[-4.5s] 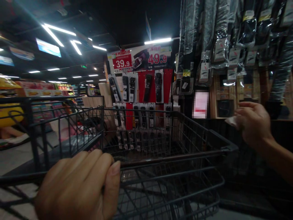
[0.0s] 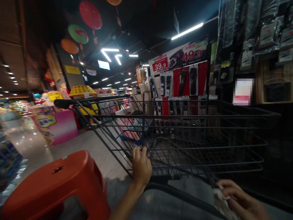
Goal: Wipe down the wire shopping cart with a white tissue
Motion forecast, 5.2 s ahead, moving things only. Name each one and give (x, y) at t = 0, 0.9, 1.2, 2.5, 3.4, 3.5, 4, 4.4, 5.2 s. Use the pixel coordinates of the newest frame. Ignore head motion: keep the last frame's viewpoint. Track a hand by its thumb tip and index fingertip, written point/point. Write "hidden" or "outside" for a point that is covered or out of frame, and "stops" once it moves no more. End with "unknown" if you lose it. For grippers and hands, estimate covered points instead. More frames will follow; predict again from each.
white tissue: (221, 199) (168, 148) (175, 166) (151, 154) (165, 164) (170, 168) (183, 157) (190, 174) (191, 179)
dark wire shopping cart: (163, 137) (157, 149) (156, 145) (153, 144) (152, 140) (153, 142) (154, 141) (155, 140) (157, 140)
left hand: (143, 157)/(148, 148) (153, 185)/(153, 163) (154, 171)/(150, 155) (159, 181)/(161, 169) (143, 178)/(146, 168) (144, 178)/(145, 167) (145, 177)/(146, 167) (145, 177)/(146, 165) (145, 174)/(147, 163)
right hand: (223, 194)/(225, 199) (174, 156)/(169, 155) (181, 173)/(180, 173) (155, 160)/(153, 159) (171, 169)/(166, 168) (176, 173)/(172, 174) (188, 168)/(186, 164) (192, 180)/(189, 184) (195, 182)/(188, 174)

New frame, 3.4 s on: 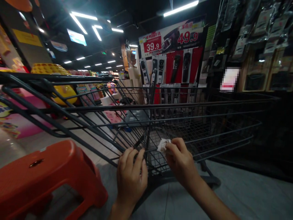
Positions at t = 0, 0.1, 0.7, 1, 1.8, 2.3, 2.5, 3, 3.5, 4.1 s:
white tissue: (163, 145) (167, 149) (180, 138) (183, 151) (183, 155) (183, 147) (186, 149) (183, 137) (187, 143) (194, 142)
dark wire shopping cart: (149, 125) (149, 126) (151, 126) (152, 125) (153, 125) (152, 118) (151, 118) (152, 117) (151, 120) (148, 121)
left hand: (142, 160)/(144, 151) (143, 160)/(143, 150) (143, 159)/(144, 150) (143, 158)/(144, 148) (143, 156)/(145, 146) (145, 142)/(145, 135) (145, 138)/(145, 133) (146, 138)/(145, 133) (141, 141)/(140, 136) (138, 144)/(139, 137)
right hand: (169, 149)/(165, 149) (172, 152)/(168, 153) (185, 146)/(183, 143) (184, 156)/(182, 160) (186, 157)/(182, 152) (186, 151)/(181, 147) (190, 153)/(186, 150) (185, 143)/(180, 139) (188, 151)/(183, 150) (197, 145)/(194, 143)

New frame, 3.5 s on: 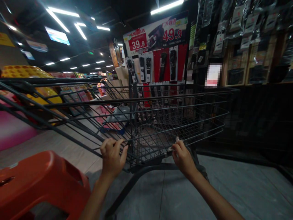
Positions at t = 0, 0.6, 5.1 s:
white tissue: (175, 142) (181, 141) (137, 138)
dark wire shopping cart: (135, 122) (133, 124) (119, 124)
left hand: (125, 145)/(124, 140) (122, 149)/(122, 141) (116, 155)/(117, 144)
right hand: (176, 150)/(171, 149) (184, 143)/(181, 141) (138, 148)/(133, 141)

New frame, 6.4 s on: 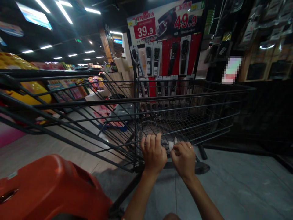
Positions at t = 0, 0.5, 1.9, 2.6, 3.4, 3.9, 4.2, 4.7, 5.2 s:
white tissue: (172, 145) (175, 127) (179, 127) (190, 125) (196, 122) (215, 122) (205, 121) (191, 122) (217, 125)
left hand: (158, 145)/(160, 134) (158, 144)/(160, 135) (157, 149)/(160, 137) (176, 137)/(179, 127) (175, 139)/(178, 129) stops
right hand: (176, 148)/(173, 149) (176, 136)/(172, 128) (181, 132)/(177, 130) (193, 128)/(189, 128) (197, 125)/(194, 125) (214, 125)/(213, 123) (206, 124)/(203, 120) (193, 129)/(190, 127) (213, 128)/(216, 130)

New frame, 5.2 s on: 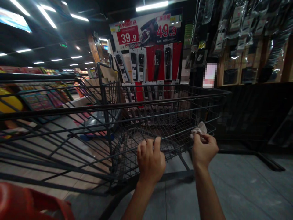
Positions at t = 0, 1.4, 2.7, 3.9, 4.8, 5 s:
white tissue: (199, 130) (197, 137) (171, 132) (167, 96) (181, 114) (202, 111)
dark wire shopping cart: (117, 134) (116, 134) (114, 138) (100, 138) (101, 135) (102, 135)
left hand: (156, 150)/(159, 138) (156, 150)/(158, 138) (154, 155)/(159, 139) (144, 121)/(135, 103) stops
right hand: (196, 133)/(198, 136) (195, 137)/(198, 136) (172, 135)/(169, 136) (174, 107)/(163, 98) (188, 120)/(180, 115) (203, 115)/(200, 113)

